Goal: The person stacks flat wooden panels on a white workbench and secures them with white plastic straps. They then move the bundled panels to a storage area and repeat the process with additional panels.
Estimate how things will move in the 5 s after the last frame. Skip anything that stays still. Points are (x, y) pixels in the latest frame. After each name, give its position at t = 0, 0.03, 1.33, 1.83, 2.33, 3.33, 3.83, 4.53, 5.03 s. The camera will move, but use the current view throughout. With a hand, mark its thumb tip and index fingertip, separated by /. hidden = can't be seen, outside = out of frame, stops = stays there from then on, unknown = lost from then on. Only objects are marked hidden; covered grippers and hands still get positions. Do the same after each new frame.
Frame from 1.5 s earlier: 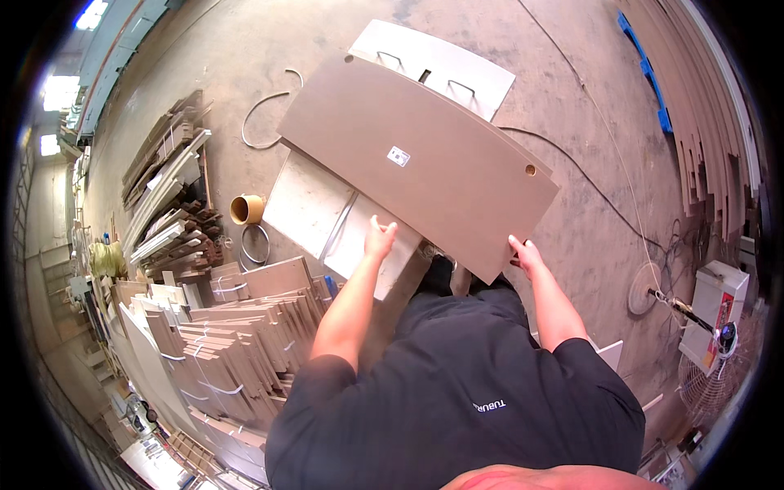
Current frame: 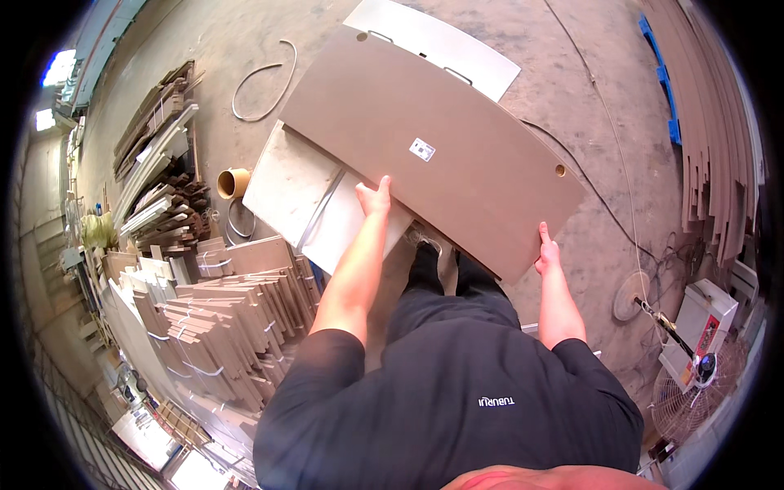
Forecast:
white plastic strap: hidden hidden (319, 214) (147, 287) (281, 108) (328, 92) (327, 103) (384, 108) (384, 108)
left hand: (388, 178)/(365, 182) (387, 178)/(365, 183) (305, 242)/(316, 238) (262, 248)/(258, 231) (289, 231)/(291, 217) (245, 248)/(236, 241) (251, 248)/(244, 243) (341, 250)/(335, 236) (351, 264)/(351, 253)
right hand: (545, 223)/(535, 229) (544, 223)/(535, 229) (521, 194)/(529, 186) (309, 204)/(293, 198) (327, 203)/(315, 197) (451, 31)/(446, 26) (427, 55)/(426, 53) (472, 161)/(475, 157) (521, 225)/(525, 223)

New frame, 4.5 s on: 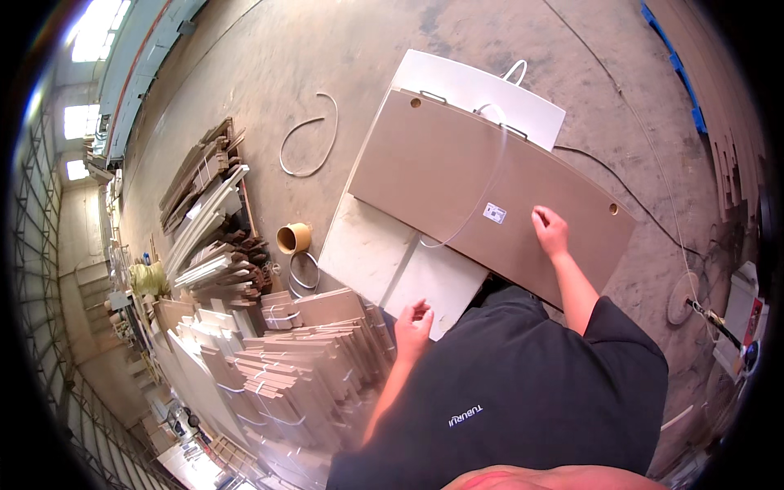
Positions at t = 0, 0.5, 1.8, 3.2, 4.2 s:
stack of brown wooden panels: (490, 196) (490, 196) (497, 201) (418, 166) (405, 179)
left hand: (430, 313)/(423, 301) (434, 319)/(432, 309) (465, 346)/(462, 336) (423, 330)/(423, 327) (370, 306)/(385, 304)
right hand: (536, 214)/(537, 209) (582, 263)/(585, 259) (585, 264)/(583, 265) (521, 228)/(527, 228) (480, 243)/(479, 233)

